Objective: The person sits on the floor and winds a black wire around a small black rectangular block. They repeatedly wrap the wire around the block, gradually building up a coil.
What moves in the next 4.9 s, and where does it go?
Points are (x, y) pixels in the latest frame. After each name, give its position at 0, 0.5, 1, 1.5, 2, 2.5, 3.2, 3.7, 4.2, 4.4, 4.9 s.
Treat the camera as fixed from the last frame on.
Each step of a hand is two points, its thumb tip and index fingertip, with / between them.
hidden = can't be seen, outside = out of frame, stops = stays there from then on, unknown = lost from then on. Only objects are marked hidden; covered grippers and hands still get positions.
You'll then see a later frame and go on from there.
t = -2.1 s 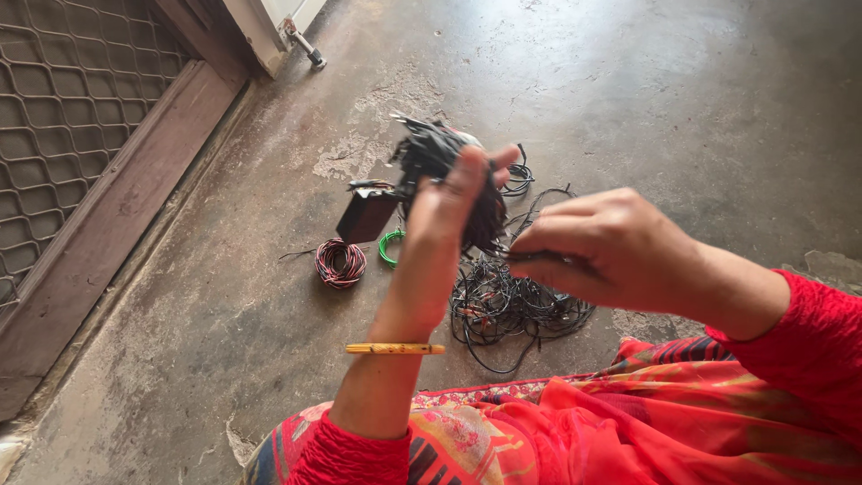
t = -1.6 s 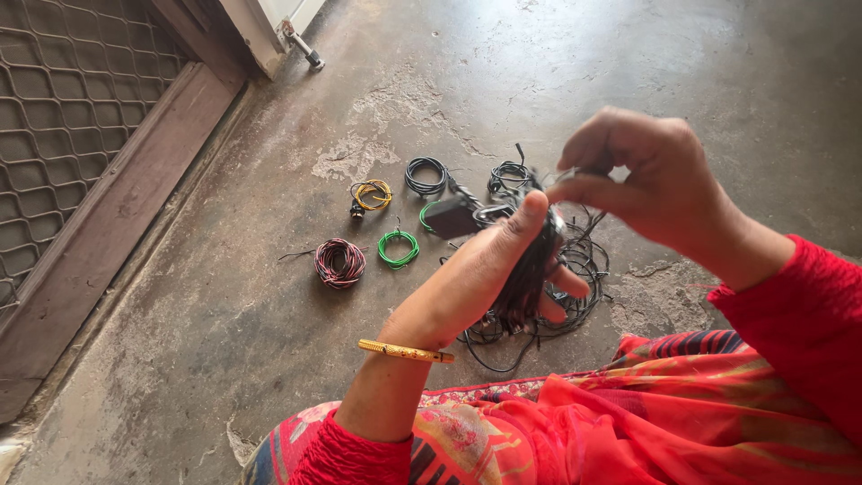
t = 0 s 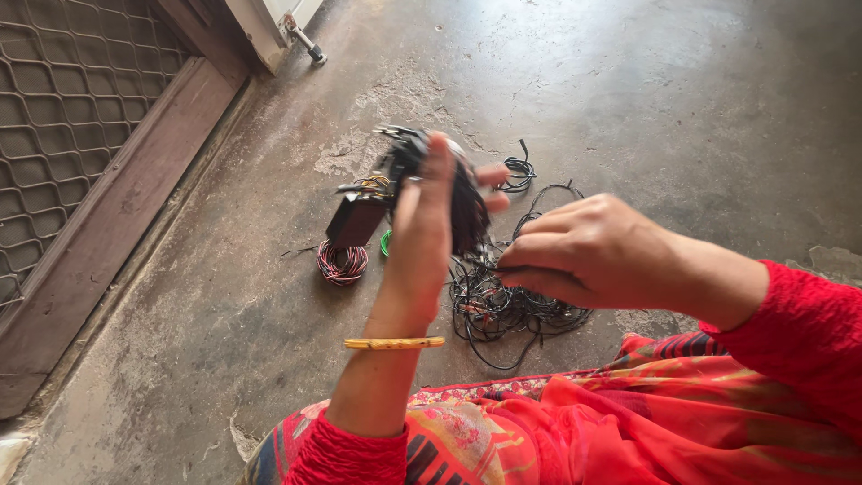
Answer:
black string-light wire coil with rectangular block: (438, 191) (513, 258) (515, 234) (457, 179) (418, 170) (501, 238) (520, 228) (493, 201) (447, 179) (428, 173) (435, 186)
left hand: (428, 144)/(473, 169) (515, 183)/(558, 245) (475, 166)/(560, 216) (335, 136)/(479, 116) (342, 124)/(425, 125) (491, 179)/(546, 219) (466, 172)/(562, 207) (398, 147)/(535, 151) (346, 146)/(459, 116) (329, 137)/(429, 115) (402, 150)/(458, 151)
right hand: (512, 290)/(510, 271) (546, 229)/(549, 205) (562, 170)/(546, 147) (528, 216)/(518, 211) (503, 308)/(494, 287) (536, 232)/(552, 203) (561, 158)/(554, 160) (535, 182)/(516, 185) (524, 224)/(508, 222) (502, 263)/(488, 244) (498, 296)/(491, 280)

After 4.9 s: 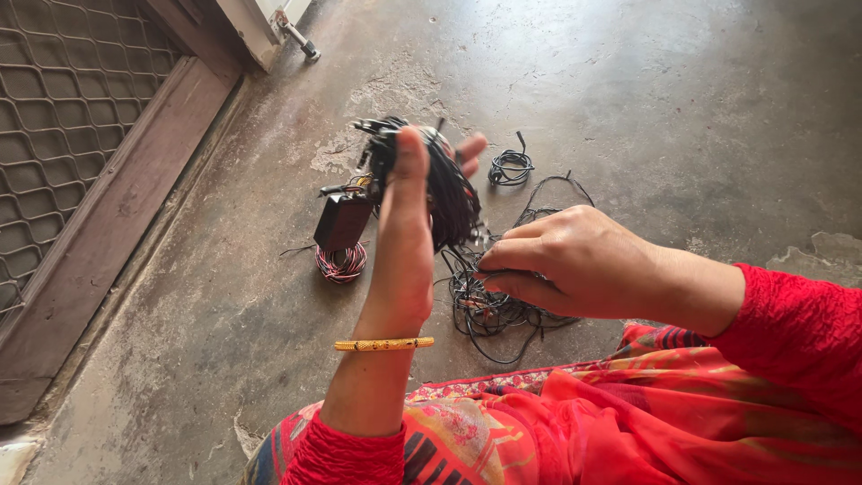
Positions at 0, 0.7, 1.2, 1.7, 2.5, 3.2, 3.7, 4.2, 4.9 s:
black string-light wire coil with rectangular block: (431, 182) (491, 244) (511, 256) (513, 242) (431, 177) (452, 194) (520, 261) (545, 253) (460, 179)
left hand: (397, 146)/(454, 146) (498, 184)/(527, 237) (524, 189)/(540, 248) (503, 176)/(545, 222) (345, 140)/(416, 138) (429, 154)/(474, 161) (507, 185)/(562, 229) (501, 190)/(586, 252) (358, 151)/(485, 129)
right hand: (497, 291)/(490, 275) (515, 249)/(523, 225) (538, 172)/(547, 167) (533, 154)/(522, 167) (486, 260)/(479, 253) (503, 284)/(505, 266) (542, 204)/(554, 175) (567, 124)/(553, 155) (505, 234)/(499, 227)

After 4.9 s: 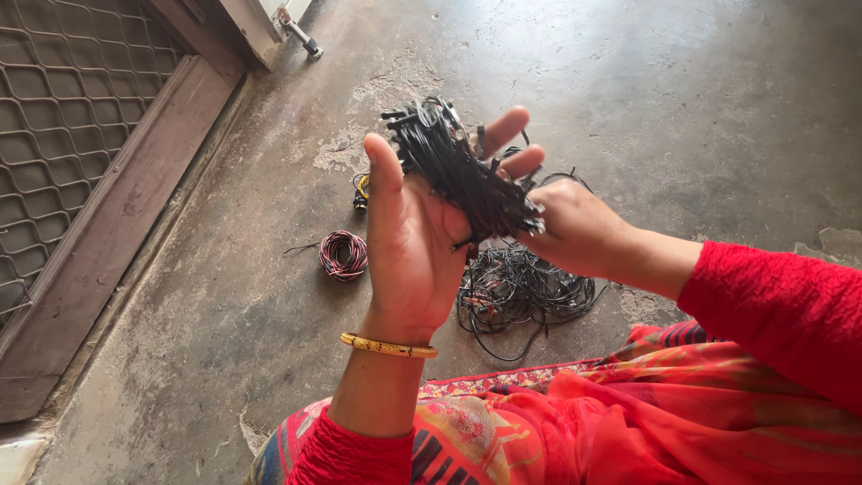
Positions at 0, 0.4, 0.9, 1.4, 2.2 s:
black string-light wire coil with rectangular block: (461, 172) (444, 171) (470, 203) (523, 253) (493, 206)
left hand: (357, 146)/(486, 121) (379, 133)/(464, 118) (469, 156)/(510, 200) (514, 179)/(553, 227) (415, 109)/(539, 128)
right hand: (508, 228)/(501, 222) (496, 284)/(488, 260) (513, 249)/(521, 227) (552, 171)/(552, 158) (518, 203)/(495, 191)

